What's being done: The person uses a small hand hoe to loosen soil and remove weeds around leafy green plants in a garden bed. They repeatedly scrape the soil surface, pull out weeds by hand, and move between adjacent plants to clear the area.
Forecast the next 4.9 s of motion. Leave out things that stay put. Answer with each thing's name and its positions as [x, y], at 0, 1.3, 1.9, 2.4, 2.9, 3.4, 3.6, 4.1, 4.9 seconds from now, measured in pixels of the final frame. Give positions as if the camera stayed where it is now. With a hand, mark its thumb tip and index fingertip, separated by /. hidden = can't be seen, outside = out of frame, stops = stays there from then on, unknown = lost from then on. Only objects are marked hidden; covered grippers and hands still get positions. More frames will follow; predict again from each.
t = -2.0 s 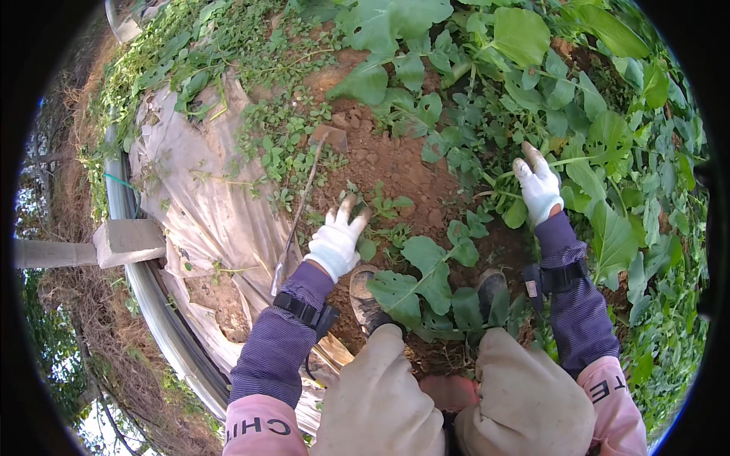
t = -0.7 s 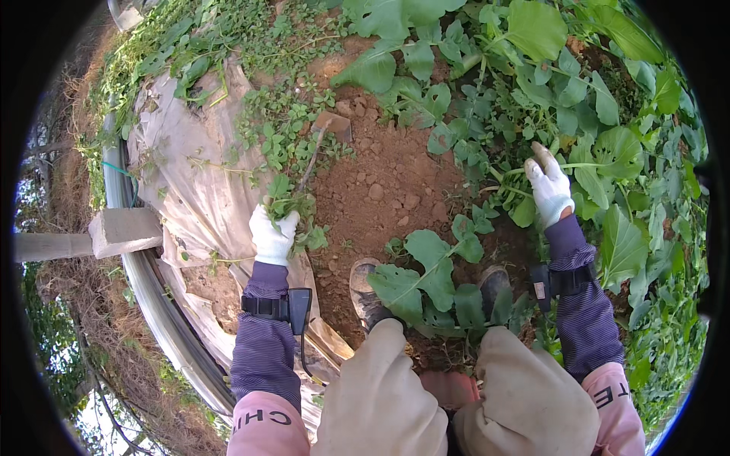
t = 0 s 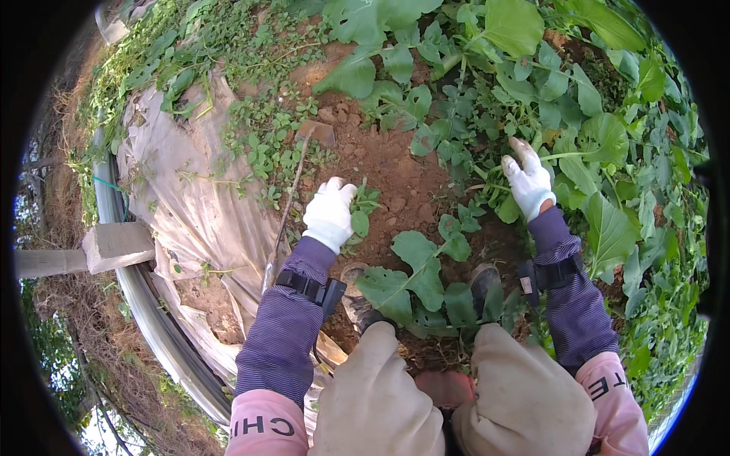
small bunch of green weeds: [360, 210] [433, 159] hidden hidden hidden hidden hidden hidden hidden
thin weed sprig: hidden hidden hidden hidden hidden hidden hidden [558, 230] [612, 309]
long blue-green lobed radish leaf: hidden hidden hidden hidden hidden [617, 238] [632, 224] [592, 202] hidden
long light green radish leaf: [593, 148] [593, 148] [559, 132] [557, 162] stops
left hand: [346, 210]/[351, 192] [427, 164]/[423, 148] [159, 442]/[150, 440] [270, 272]/[274, 258] [355, 248]/[359, 235] [559, 300]/[577, 297] [569, 285]/[586, 285] [550, 267]/[545, 259] [316, 186]/[318, 163]
right hand: [506, 159]/[511, 139] [502, 166]/[505, 145] [572, 151]/[547, 140] [594, 238]/[589, 233] [601, 252]/[596, 237] [566, 302]/[560, 276] [568, 305]/[560, 289] [545, 247]/[549, 233] [617, 308]/[616, 303]

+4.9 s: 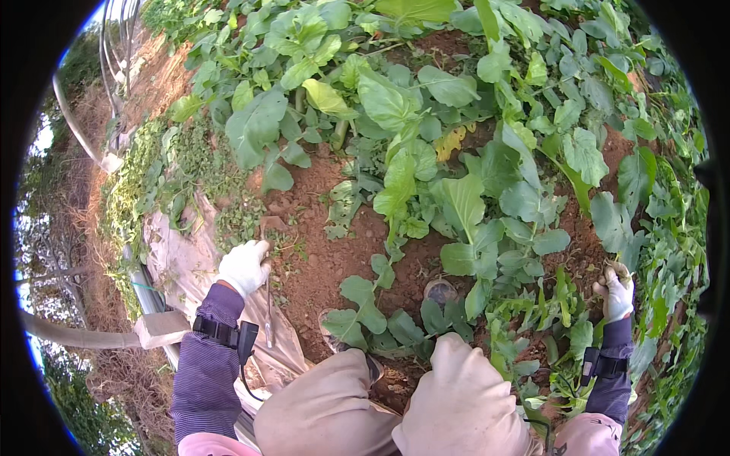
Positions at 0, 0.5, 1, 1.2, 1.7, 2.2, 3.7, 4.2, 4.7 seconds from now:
small metal hand hoe: [268, 285] [268, 285] [286, 276] [204, 249] [633, 197] [573, 293] [564, 212] [543, 264] [541, 279]
thin weed sprig: [605, 271] [146, 333] hidden hidden hidden hidden hidden hidden hidden
long blue-green lobed radish leaf: hidden hidden hidden hidden hidden [524, 193] [524, 193] [502, 172] [417, 196]
left hand: [267, 264]/[265, 249] [285, 340]/[262, 330] [293, 302]/[292, 304] [235, 308]/[224, 304] outside [358, 399]/[366, 364] [422, 321]/[419, 312] [540, 264]/[552, 240] [462, 286]/[452, 272]
right hand: [609, 269]/[608, 263] [260, 414]/[196, 292] [456, 407]/[453, 328] [450, 436]/[457, 319] [614, 363]/[592, 279] [568, 342]/[575, 318] [554, 249]/[565, 226] [541, 326]/[550, 287] [545, 350]/[547, 336]

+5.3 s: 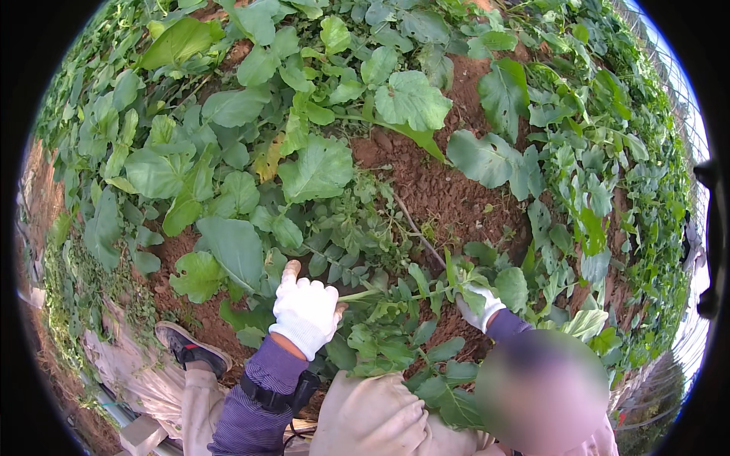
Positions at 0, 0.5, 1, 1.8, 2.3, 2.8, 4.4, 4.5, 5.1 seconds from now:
small metal hand hoe: [422, 237] [404, 234] [406, 240] [395, 250] [326, 204] [405, 208] [394, 177] stops
long blue-green lobed radish leaf: [242, 256] [238, 262] [240, 270] [234, 278] [239, 281] [232, 292] [233, 295] [232, 300] [237, 303]
left hand: [339, 306]/[325, 299] [340, 313]/[325, 306] [344, 316]/[331, 308] [338, 321]/[326, 311] [343, 320]/[329, 311] [337, 323]/[324, 314] [334, 315]/[318, 314] [334, 318]/[318, 316] [334, 323]/[321, 318]
right hand: [452, 296]/[446, 280] [414, 265]/[414, 235] [428, 289]/[426, 266] [459, 294]/[443, 277] [372, 235]/[380, 237] [472, 274]/[469, 260] [342, 226]/[333, 219] [330, 233]/[323, 226] [366, 211]/[364, 199]

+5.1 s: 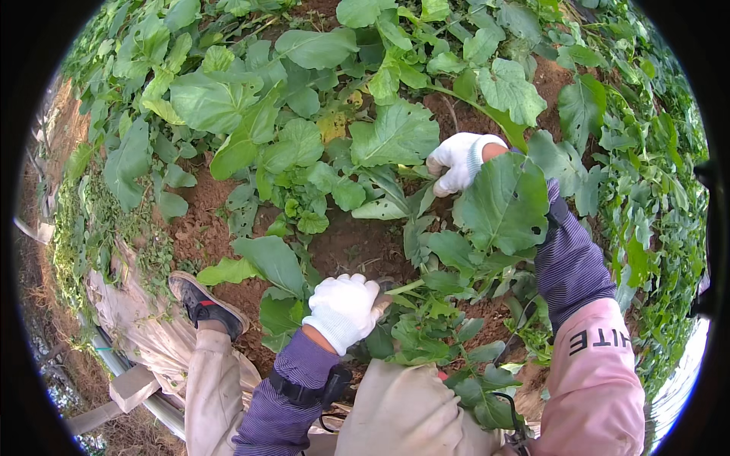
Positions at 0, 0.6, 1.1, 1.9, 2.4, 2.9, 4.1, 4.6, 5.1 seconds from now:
small metal hand hoe: [455, 123] [471, 158] [492, 148] stops
bunch of weeds with a long leaf stalk: [495, 189] [495, 189] [495, 189] [456, 177] [436, 207] [419, 196] [493, 179] [480, 167] [515, 158]
right hand: [440, 190]/[436, 176] [495, 214]/[500, 171] [469, 222]/[460, 190] [456, 179]/[454, 160] [443, 216]/[431, 204] [414, 216]/[401, 209] [473, 226]/[460, 212] [460, 189]/[456, 167] [489, 187]/[494, 168]

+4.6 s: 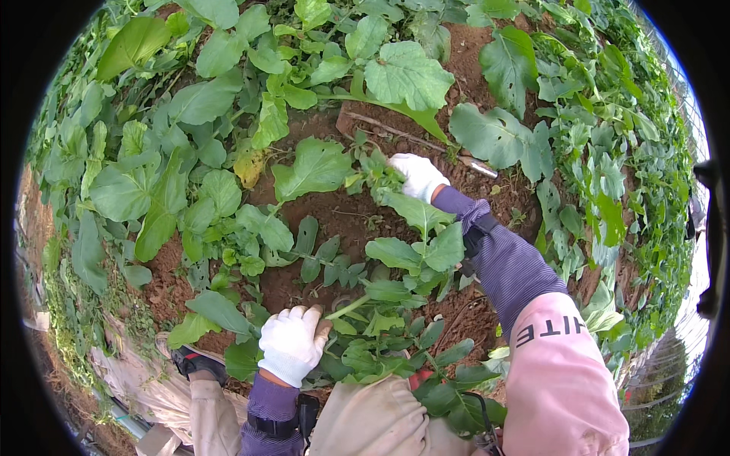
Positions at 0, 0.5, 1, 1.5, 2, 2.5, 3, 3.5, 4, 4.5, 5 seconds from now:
bunch of weeds with a long leaf stalk: [378, 173] [422, 148] [455, 158] [362, 250] [437, 135] [486, 176] [512, 200] [466, 200] [367, 250] [375, 167] [384, 130]
left hand: [323, 325]/[317, 311] [326, 329]/[320, 315] [323, 330]/[317, 316] [327, 328]/[317, 315] [322, 328]/[317, 314] [316, 329]/[313, 315] [313, 329]/[312, 315] [318, 330]/[314, 314] [325, 330]/[318, 315] [330, 326]/[322, 312] [318, 327]/[289, 290]
right hand: [394, 189]/[384, 168] [426, 177]/[427, 156] [457, 192]/[451, 168] [394, 251]/[382, 239] [435, 170]/[442, 166] [472, 195]/[480, 173] [509, 222]/[519, 202] [481, 214]/[473, 193] [372, 251]/[360, 243] [382, 183]/[380, 162] [368, 164]/[367, 140]

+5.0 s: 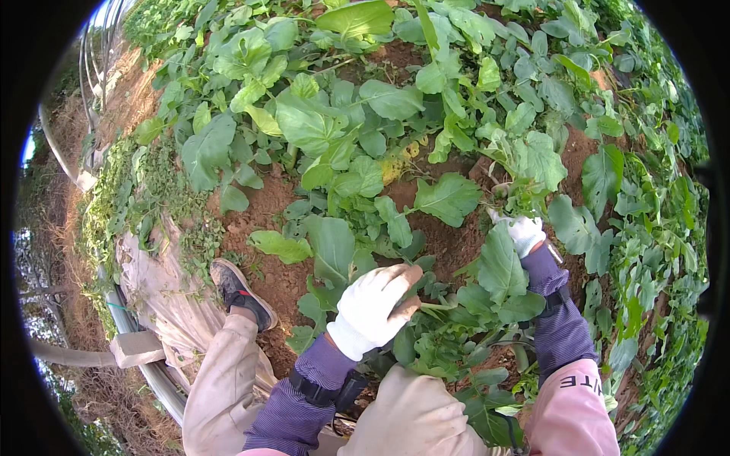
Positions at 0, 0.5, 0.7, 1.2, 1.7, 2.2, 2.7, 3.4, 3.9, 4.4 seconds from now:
small metal hand hoe: [511, 199] [511, 199] [511, 199] [511, 199] [519, 204] [524, 212] [524, 201] [591, 330] [544, 415] [503, 294]
bunch of weeds with a long leaf stalk: [513, 192] [146, 352] [117, 455] hidden hidden hidden hidden hidden hidden hidden
long blue-green lobed radish leaf: [335, 251] [352, 236] [358, 229] [375, 214] stops
left hand: [419, 307]/[420, 267] [123, 352]/[89, 315] unknown
right hand: [493, 210]/[498, 194] [188, 395]/[159, 295] [346, 348]/[328, 236] [601, 277]/[594, 255] [544, 241]/[547, 222] [542, 240]/[549, 229] [547, 226]/[549, 216] [591, 372]/[608, 345] [556, 415]/[577, 379] [493, 321]/[494, 302]

